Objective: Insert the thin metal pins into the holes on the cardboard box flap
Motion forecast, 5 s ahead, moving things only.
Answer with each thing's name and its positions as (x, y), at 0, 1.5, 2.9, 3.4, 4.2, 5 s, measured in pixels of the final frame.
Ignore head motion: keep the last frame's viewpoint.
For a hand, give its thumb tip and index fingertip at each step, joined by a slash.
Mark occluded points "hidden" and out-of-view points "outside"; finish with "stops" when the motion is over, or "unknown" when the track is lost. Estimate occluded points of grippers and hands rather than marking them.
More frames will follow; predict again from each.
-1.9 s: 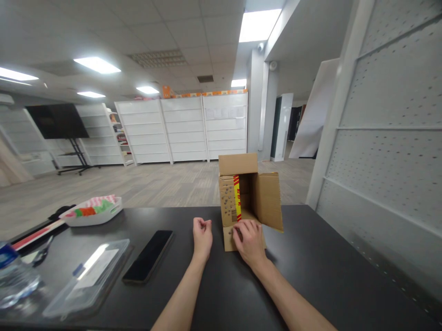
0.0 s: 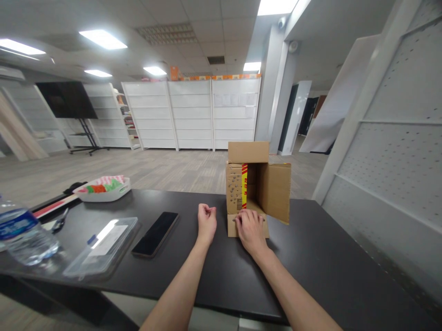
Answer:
thin metal pin: hidden hidden (235, 219) (235, 219) (235, 220) (233, 238)
right hand: (238, 218)/(238, 220) (239, 220)/(238, 221) (240, 224)/(235, 222) (239, 222)/(235, 221) (239, 222)/(237, 221) (238, 241)/(234, 243)

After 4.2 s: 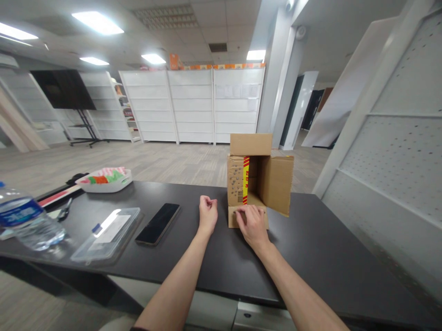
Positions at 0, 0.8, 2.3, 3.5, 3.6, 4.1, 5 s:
thin metal pin: (236, 211) (233, 229) (229, 237) (228, 238) (228, 238) (229, 237) (233, 240)
right hand: (239, 213)/(238, 213) (238, 231)/(234, 234) (233, 243)/(231, 246) (233, 244)/(229, 245) (233, 244)/(229, 245) (235, 243)/(231, 244) (237, 243)/(235, 247)

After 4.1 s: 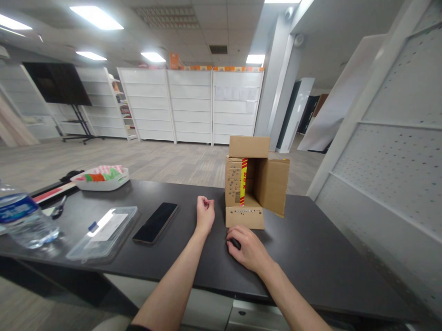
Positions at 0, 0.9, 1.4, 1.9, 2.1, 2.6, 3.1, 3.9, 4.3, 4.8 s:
right hand: (231, 242)/(228, 243) (234, 242)/(231, 245) (237, 245)/(232, 244) (238, 244)/(232, 244) (236, 242)/(231, 243) (234, 231)/(233, 235) (238, 223)/(234, 223) (239, 218)/(235, 211) stops

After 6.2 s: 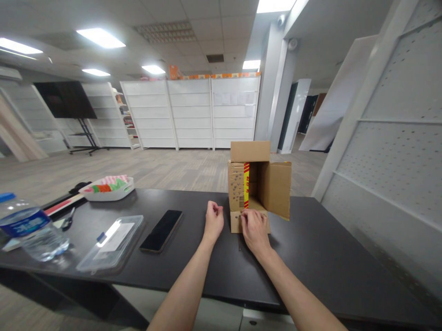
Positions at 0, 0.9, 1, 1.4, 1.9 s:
right hand: (244, 217)/(242, 217) (247, 220)/(244, 217) (247, 220)/(244, 218) (248, 222)/(246, 219) (252, 227)/(249, 226)

